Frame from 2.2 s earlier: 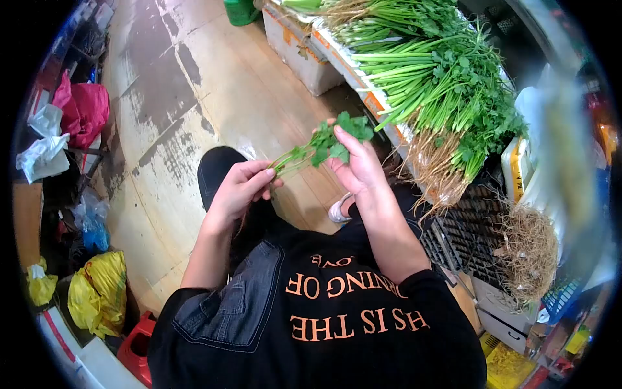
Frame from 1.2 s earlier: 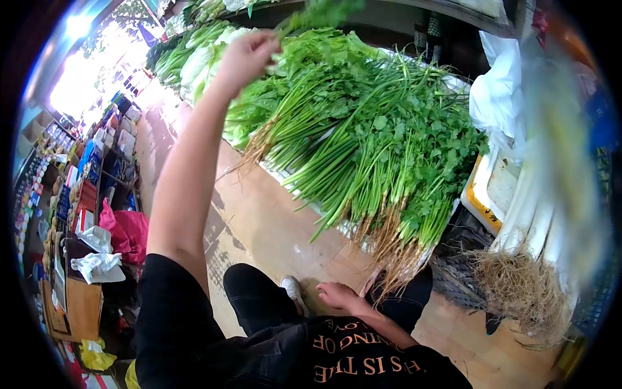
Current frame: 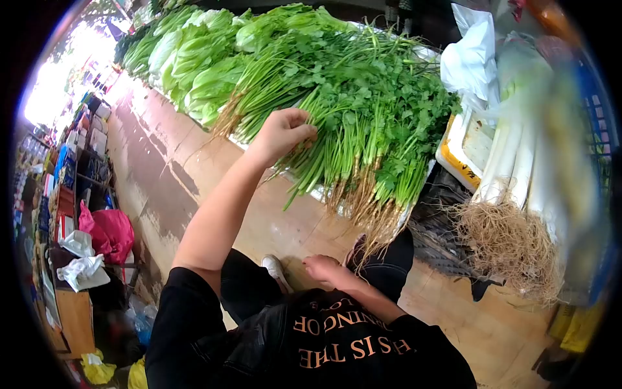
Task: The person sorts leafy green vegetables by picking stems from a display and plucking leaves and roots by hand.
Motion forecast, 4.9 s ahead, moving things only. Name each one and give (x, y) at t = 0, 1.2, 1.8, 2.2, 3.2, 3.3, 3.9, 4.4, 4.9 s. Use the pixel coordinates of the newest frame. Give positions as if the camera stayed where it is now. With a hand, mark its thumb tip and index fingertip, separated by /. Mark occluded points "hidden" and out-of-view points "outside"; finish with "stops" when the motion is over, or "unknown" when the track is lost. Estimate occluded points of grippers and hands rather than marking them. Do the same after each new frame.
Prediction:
cilantro sprig: (317, 112) (235, 232) (260, 217) (236, 218) (238, 208) (237, 210) (218, 205) (198, 63) hidden
left hand: (316, 130)/(314, 127) (222, 224)/(224, 214) (264, 235)/(273, 232) (239, 221)/(248, 217) (242, 221)/(247, 215) (242, 221)/(247, 215) (225, 214)/(228, 209) (198, 70)/(197, 63) (256, 69)/(251, 59)
right hand: (308, 268)/(306, 263) (277, 259)/(274, 260) (282, 237)/(280, 241) (268, 240)/(269, 246) (258, 233)/(259, 238) (259, 236)/(261, 242) (321, 262)/(321, 257) (311, 267)/(309, 260) (311, 266)/(309, 263)

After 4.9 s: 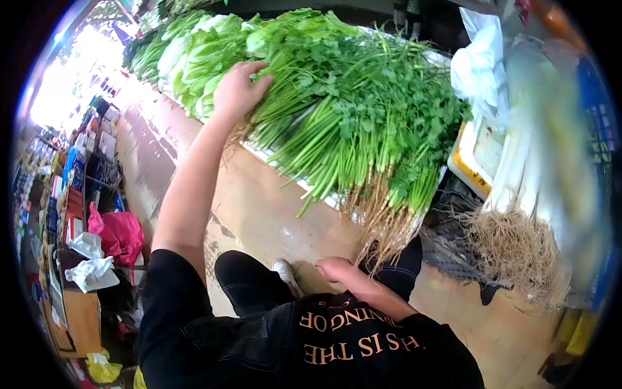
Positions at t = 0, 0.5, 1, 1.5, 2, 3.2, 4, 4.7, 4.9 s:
cilantro sprig: hidden hidden (390, 149) (315, 134) (260, 194) (261, 231) (282, 217) (248, 226) (255, 223)
left hand: (269, 77)/(263, 66) (365, 165)/(355, 159) (388, 170)/(375, 166) (301, 155)/(309, 157) (274, 236)/(280, 229) (248, 231)/(246, 226) (242, 239)/(242, 234) (262, 233)/(267, 222) (267, 234)/(272, 224)
right hand: (323, 271)/(321, 268) (321, 271)/(321, 269) (321, 273)/(321, 270) (321, 272)/(318, 267) (303, 245)/(294, 244) (302, 242)/(298, 239) (306, 237)/(302, 234) (300, 239)/(297, 233) (296, 240)/(294, 235)

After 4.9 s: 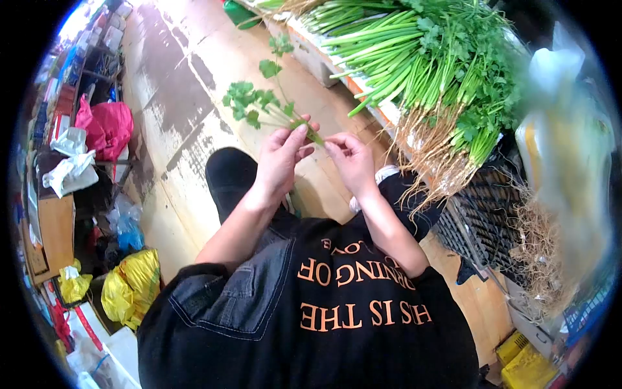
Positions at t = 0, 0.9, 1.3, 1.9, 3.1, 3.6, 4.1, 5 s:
cilantro sprig: (284, 112) outside hidden hidden hidden hidden hidden hidden
cilantro sprig: hidden hidden hidden (442, 35) (266, 115) (283, 120) (273, 125) (244, 116)
left hand: (298, 128)/(305, 118) outside (436, 35)/(437, 28) (438, 53)/(431, 59) (291, 139)/(294, 140) (212, 118)/(214, 112) (266, 135)/(277, 129) (251, 123)/(258, 114)
right hand: (328, 146)/(327, 139) (334, 169)/(331, 165) (327, 170)/(324, 165) (337, 171)/(332, 166) (304, 153)/(298, 153) (313, 161)/(307, 172) (297, 163)/(289, 178) (331, 182)/(333, 183)

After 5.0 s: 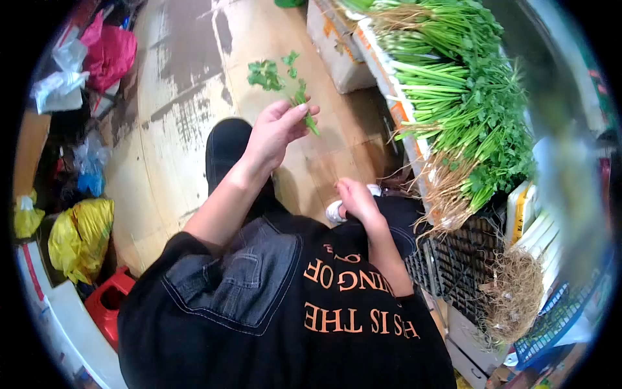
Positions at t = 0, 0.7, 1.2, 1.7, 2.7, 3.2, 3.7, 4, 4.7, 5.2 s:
cilantro sprig: (294, 95) (480, 10) hidden hidden hidden hidden hidden hidden hidden hidden
large cilantro sprig: hidden hidden hidden (479, 103) (362, 72) (306, 99) (296, 107) (322, 92) (331, 87) (328, 94)
small cilantro sprig: hidden hidden hidden hidden (350, 65) (290, 100) (278, 106) (294, 113) (297, 134) (272, 133)
left hand: (302, 106)/(308, 99) (477, 14)/(474, 5) (494, 80)/(493, 71) (466, 120)/(461, 107) (363, 121)/(369, 89) (313, 138)/(310, 120) (306, 135)/(297, 114) (307, 144)/(307, 130) (309, 154)/(316, 140) (274, 124)/(285, 120)
right hand: (337, 187)/(336, 189) (340, 197)/(338, 188) (336, 196)/(336, 189) (339, 196)/(337, 188) (341, 179)/(340, 168) (317, 158)/(326, 142) (330, 139)/(329, 137) (357, 130)/(359, 126) (366, 133)/(373, 126) (363, 140)/(369, 131)

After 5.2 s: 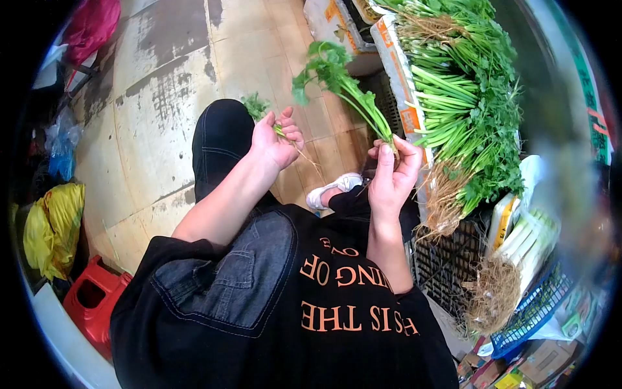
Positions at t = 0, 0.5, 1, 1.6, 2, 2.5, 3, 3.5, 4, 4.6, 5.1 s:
large cilantro sprig: (352, 92) (332, 96) (325, 102) (325, 104) (333, 109) (326, 119) (329, 113) (345, 118) (341, 115) stops
small cilantro sprig: (272, 122) (311, 111) (305, 114) (304, 117) (312, 124) (303, 121) (303, 116) (323, 122) (317, 119) (320, 121) (316, 118)
left hand: (275, 111)/(289, 109) (343, 118)/(344, 111) (342, 131)/(337, 117) (339, 132)/(338, 122) (343, 142)/(344, 136) (334, 139)/(333, 134) (333, 132)/(332, 132) (342, 147)/(343, 141) (339, 142)/(338, 137) (342, 143)/(340, 142) (338, 141)/(335, 141)
right hand: (384, 147)/(390, 139) (362, 152)/(369, 143) (360, 152)/(364, 145) (358, 154)/(364, 149) (353, 148)/(360, 145) (372, 123)/(372, 120) (355, 136)/(354, 123) (350, 128)/(364, 103) (398, 109)/(403, 96) (342, 125)/(356, 103) (385, 104)/(398, 86)

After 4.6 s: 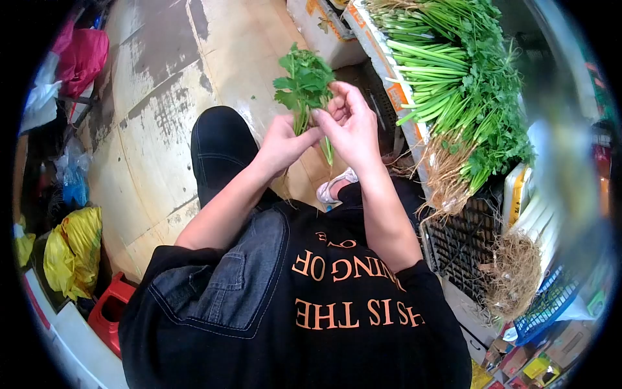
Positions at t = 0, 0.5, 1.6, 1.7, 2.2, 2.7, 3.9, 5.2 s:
large cilantro sprig: (319, 102) (319, 105) (340, 96) (327, 95) (335, 91) (348, 91) (353, 87) (323, 93)
small cilantro sprig: (299, 112) (296, 110) (292, 99) (297, 101) (300, 96) (308, 103) (311, 104) (314, 102)
left hand: (325, 130)/(324, 129) (321, 129)/(319, 130) (296, 101)/(312, 98) (300, 104)/(317, 101) (322, 120)/(325, 107) (329, 139)/(336, 130) (317, 128)/(315, 117) (338, 120)/(340, 110)
right hand: (320, 112)/(332, 88) (359, 83)/(371, 62) (339, 134)/(336, 116) (327, 135)/(325, 115) (329, 138)/(334, 116) (342, 139)/(346, 120) (349, 141)/(353, 122) (350, 138)/(337, 136)

